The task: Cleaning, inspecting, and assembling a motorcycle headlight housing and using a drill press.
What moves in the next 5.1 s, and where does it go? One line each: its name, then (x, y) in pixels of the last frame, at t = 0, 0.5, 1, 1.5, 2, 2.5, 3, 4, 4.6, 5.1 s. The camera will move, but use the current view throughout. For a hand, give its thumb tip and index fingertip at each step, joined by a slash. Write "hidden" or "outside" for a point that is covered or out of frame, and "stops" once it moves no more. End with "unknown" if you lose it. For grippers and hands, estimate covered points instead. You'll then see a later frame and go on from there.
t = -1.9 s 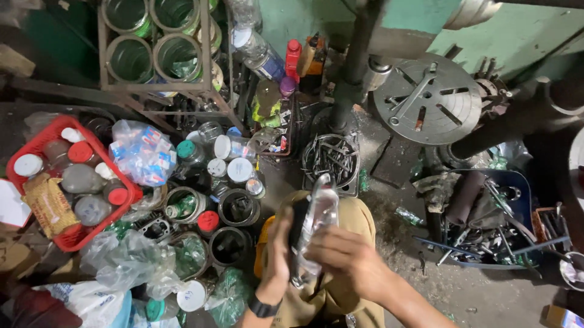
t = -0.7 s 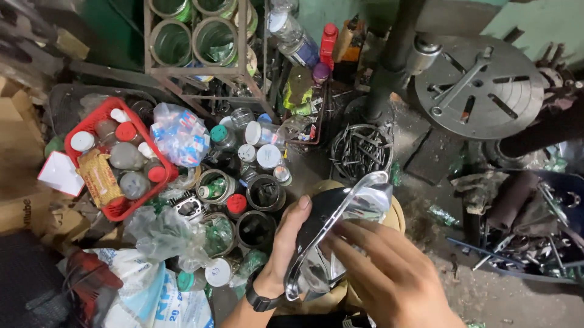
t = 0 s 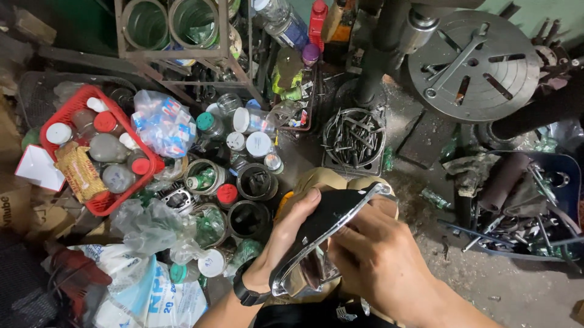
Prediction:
black and chrome headlight housing: (326, 233) (328, 233) (329, 234) (328, 239) (330, 241) (332, 243) (332, 247) (332, 247) (325, 201) (319, 231)
left hand: (313, 191)/(337, 196) (312, 195)/(337, 208) (318, 198)/(338, 209) (317, 198)/(339, 203) (319, 195)/(340, 211) (320, 198)/(347, 217) (327, 201)/(346, 222) (328, 197)/(351, 220) (276, 210)/(300, 180) (273, 200)/(317, 203)
right hand: (331, 248)/(330, 238) (326, 255)/(323, 242) (331, 258)/(325, 240) (329, 264)/(326, 250) (342, 255)/(340, 238) (338, 265)/(339, 251) (339, 270)/(339, 259) (338, 267)/(335, 252) (366, 242)/(384, 213) (372, 216)/(359, 190)

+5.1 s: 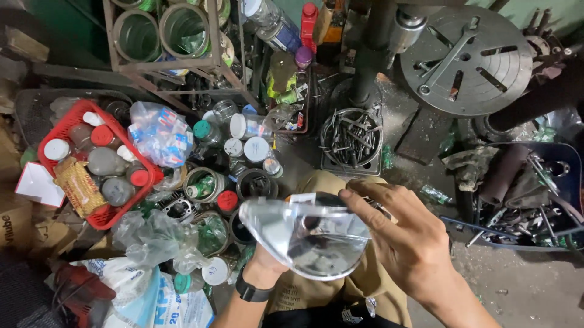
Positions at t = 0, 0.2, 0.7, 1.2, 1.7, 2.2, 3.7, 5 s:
black and chrome headlight housing: (312, 235) (309, 232) (306, 240) (302, 234) (304, 232) (302, 230) (301, 231) (292, 218)
left hand: (267, 206)/(311, 206) (269, 208)/(301, 203) (283, 225)/(300, 212) (276, 194)/(310, 192) (275, 190)/(309, 189) (277, 188)/(311, 188) (268, 202)/(298, 194) (296, 219)/(288, 208)
right hand: (362, 217)/(346, 192) (363, 221)/(367, 199) (333, 269)/(320, 229) (331, 271)/(315, 236) (332, 267)/(314, 232) (326, 267)/(314, 234) (316, 265)/(307, 237) (314, 246)/(305, 218)

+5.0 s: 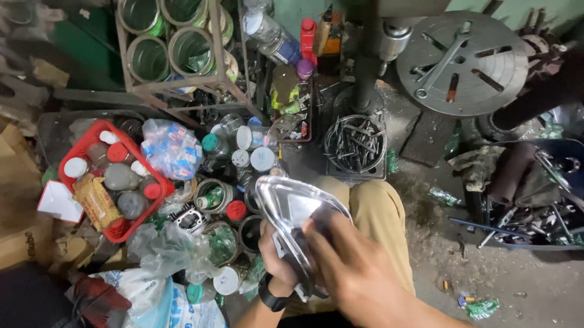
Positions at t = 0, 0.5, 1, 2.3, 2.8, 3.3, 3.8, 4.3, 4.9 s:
black and chrome headlight housing: (299, 228) (316, 232) (328, 234) (337, 240) (335, 240) (334, 235) (331, 237) (332, 241) (356, 237)
left hand: (304, 229)/(296, 218) (298, 253)/(307, 216) (302, 253)/(315, 212) (319, 246)/(330, 210) (318, 241)/(327, 203) (310, 244)/(320, 203) (312, 242)/(320, 203) (313, 247)/(318, 208) (331, 246)/(340, 202)
right hand: (321, 256)/(311, 228) (329, 257)/(320, 236) (341, 259)/(334, 246) (343, 261)/(349, 246) (346, 256)/(342, 235) (352, 260)/(347, 241) (347, 257)/(340, 232) (345, 260)/(353, 253) (364, 253)/(375, 251)

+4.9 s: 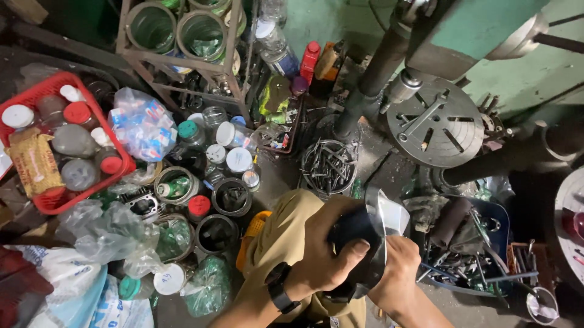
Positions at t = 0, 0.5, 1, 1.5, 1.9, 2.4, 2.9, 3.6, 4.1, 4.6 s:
black and chrome headlight housing: (365, 242) (352, 240) (331, 215) (302, 231) (315, 245) (309, 255) (318, 251) (303, 257) (302, 246) (310, 244)
left hand: (365, 245)/(361, 207) (350, 230)/(350, 207) (314, 228)/(316, 196) (269, 273)/(279, 249) (291, 240)/(309, 219) (285, 234)/(309, 225) (302, 256)/(310, 224) (273, 240)/(302, 228) (268, 238)/(310, 232) (315, 246)/(319, 208)
right hand: (359, 259)/(371, 259) (347, 258)/(351, 244) (385, 276)/(389, 266) (434, 232)/(450, 209) (343, 271)/(342, 244) (339, 268)/(348, 245) (342, 267)/(348, 245) (346, 277)/(351, 247) (344, 273)/(343, 241) (356, 245)/(361, 225)

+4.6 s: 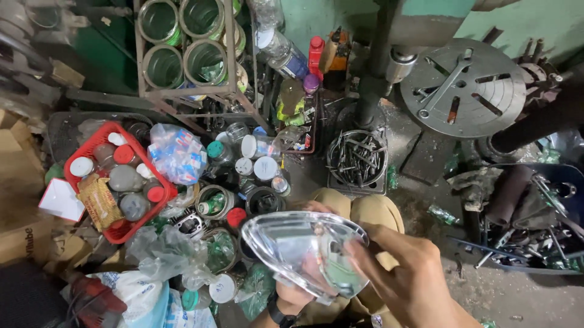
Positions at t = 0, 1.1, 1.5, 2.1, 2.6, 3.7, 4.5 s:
black and chrome headlight housing: (308, 252) (330, 237) (329, 234) (343, 222) (349, 223) (352, 226) (351, 217)
left hand: (311, 254)/(318, 215) (301, 202)/(330, 202) (306, 199)/(333, 197) (323, 217)/(329, 192) (332, 221)/(333, 194) (335, 218)/(333, 198) (333, 213)/(331, 192)
right hand: (353, 249)/(357, 228) (372, 235)/(380, 218) (342, 259)/(332, 228) (345, 249)/(337, 232) (347, 244)/(345, 235) (352, 242)/(350, 239) (343, 238)/(349, 237)

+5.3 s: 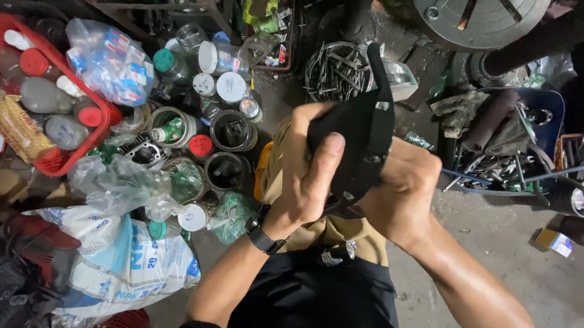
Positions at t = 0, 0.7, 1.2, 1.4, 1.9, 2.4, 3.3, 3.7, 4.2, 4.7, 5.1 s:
black and chrome headlight housing: (358, 141) (310, 142) (326, 151) (343, 170) (347, 175) (346, 180) (358, 194) (347, 186) (310, 164) (310, 171) (331, 180)
left hand: (337, 140)/(330, 112) (258, 128)/(293, 117) (272, 143)/(304, 118) (316, 185)/(323, 137) (329, 192)/(321, 146) (328, 195)/(325, 150) (344, 205)/(343, 161) (334, 195)/(333, 159) (261, 147)/(292, 141) (255, 151)/(292, 133) (290, 147)/(320, 146)
right hand: (346, 165)/(356, 172) (480, 158)/(487, 156) (363, 207)/(368, 191) (329, 198)/(322, 174) (332, 199)/(341, 193) (332, 206)/(341, 199) (341, 210)/(347, 208) (357, 207)/(353, 192) (413, 173)/(408, 172) (373, 215)/(373, 207) (419, 211)/(426, 203)

